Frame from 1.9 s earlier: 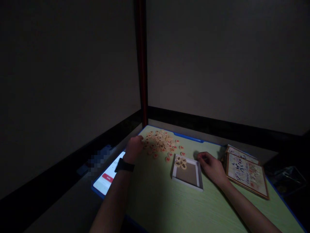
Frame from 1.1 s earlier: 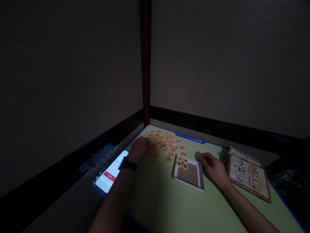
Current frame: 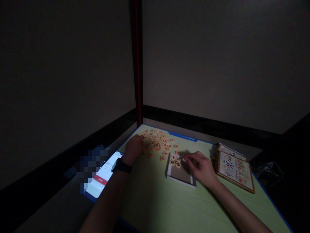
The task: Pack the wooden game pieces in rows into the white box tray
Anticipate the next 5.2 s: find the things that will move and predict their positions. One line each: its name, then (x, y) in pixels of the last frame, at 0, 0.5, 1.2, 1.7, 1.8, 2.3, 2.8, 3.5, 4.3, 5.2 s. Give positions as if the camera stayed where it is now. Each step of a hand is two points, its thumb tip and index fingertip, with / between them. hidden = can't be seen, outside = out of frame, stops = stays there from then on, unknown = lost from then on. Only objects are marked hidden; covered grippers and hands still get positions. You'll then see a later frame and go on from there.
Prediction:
left hand: (142, 141)/(145, 139) (147, 145)/(147, 147) (145, 144)/(148, 144) (147, 145)/(148, 145) (147, 145)/(148, 145) (146, 145)/(147, 146) (146, 144)/(146, 146) (144, 143)/(146, 141) (136, 140)/(140, 137) (147, 145)/(145, 146)
right hand: (186, 158)/(183, 159) (167, 149)/(160, 147) (156, 140)/(151, 136) (158, 141)/(151, 142) (160, 141)/(154, 142) (158, 142)/(153, 142) (159, 144)/(156, 144) (162, 140)/(156, 141) (155, 139)/(152, 139) (161, 135)/(158, 138)

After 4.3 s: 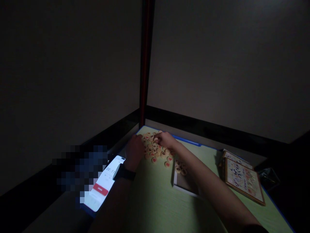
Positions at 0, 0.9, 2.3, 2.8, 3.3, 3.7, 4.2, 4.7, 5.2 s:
round wooden piece with black character: hidden hidden hidden hidden hidden hidden (177, 156) (177, 174) (177, 177)
left hand: (139, 143)/(142, 140) (150, 149)/(147, 149) (148, 147)/(150, 150) (146, 147)/(149, 146) (153, 150)/(155, 147) (158, 154)/(158, 152) (157, 154)/(158, 153) (157, 154)/(156, 152) (158, 152)/(155, 153)
right hand: (157, 142)/(155, 142) (165, 139)/(162, 141) (162, 152)/(156, 153) (162, 149)/(156, 152) (166, 142)/(161, 143) (160, 145)/(158, 144) (179, 164)/(175, 159) (184, 178)/(182, 178) (196, 170)/(199, 168)

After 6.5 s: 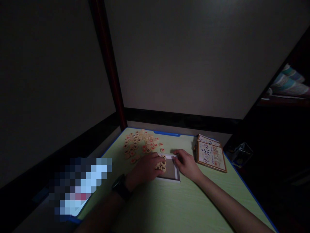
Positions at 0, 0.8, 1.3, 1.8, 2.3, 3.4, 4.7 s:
left hand: (162, 172)/(164, 162) (152, 169)/(149, 172) (153, 168)/(151, 172) (139, 149)/(137, 154) (137, 158)/(141, 157) (139, 155)/(143, 155) (143, 156)/(146, 152)
right hand: (175, 157)/(173, 155) (169, 165)/(167, 166) (169, 169)/(166, 164) (163, 155)/(157, 154) (151, 154)/(146, 154) (147, 152)/(142, 151) (162, 148)/(151, 148)

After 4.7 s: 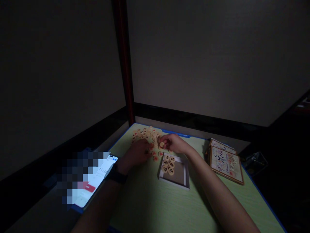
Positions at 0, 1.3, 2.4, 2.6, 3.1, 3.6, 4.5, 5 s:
round wooden piece with dark marking: (162, 144) (174, 141) hidden hidden hidden hidden hidden (173, 140)
round wooden piece with black character: hidden hidden hidden hidden hidden hidden (134, 130) (127, 128)
left hand: (150, 154)/(153, 150) (132, 144)/(134, 145) (152, 148)/(156, 146) (152, 148)/(157, 147) (153, 148)/(155, 148) (146, 144)/(150, 144) (132, 132)/(134, 128) (129, 128)/(125, 127)
right hand: (170, 149)/(159, 147) (175, 143)/(174, 142) (155, 141)/(152, 143) (156, 140)/(151, 141) (154, 141)/(148, 143) (153, 139)/(151, 141) (158, 137)/(152, 138) (147, 144)/(139, 144)

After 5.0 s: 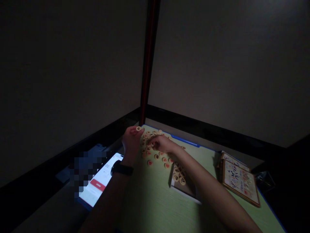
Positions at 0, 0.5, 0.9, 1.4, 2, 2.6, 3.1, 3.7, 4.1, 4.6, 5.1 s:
round wooden piece with black character: (139, 129) (142, 128) (150, 131) (176, 183) stops
round wooden piece with black character: hidden hidden (159, 141) (187, 182) (185, 189) (181, 187) stops
left hand: (142, 130)/(138, 128) (144, 129)/(141, 126) (152, 132)/(150, 131) (177, 191)/(180, 186) (171, 191)/(169, 180) (171, 190)/(170, 182) (173, 180)/(167, 174) (142, 145)/(145, 142) (142, 147)/(146, 143) (146, 148)/(145, 150) (147, 149)/(148, 148)
right hand: (157, 147)/(148, 146) (149, 150)/(147, 149) (159, 144)/(160, 144) (192, 188)/(188, 187) (191, 196)/(186, 190) (186, 192)/(187, 190) (190, 186)/(191, 187) (200, 160)/(200, 163) (200, 160)/(199, 162) (199, 160)/(199, 163) (197, 161)/(197, 165)

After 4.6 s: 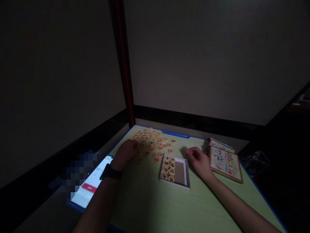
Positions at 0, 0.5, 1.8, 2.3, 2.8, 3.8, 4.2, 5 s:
right hand: (186, 150)/(188, 154) (185, 152)/(186, 155) (154, 137)/(148, 138) (144, 138)/(142, 141) (142, 138)/(140, 141) (152, 138)/(149, 140) (146, 140)/(147, 140) (138, 138)/(139, 138)

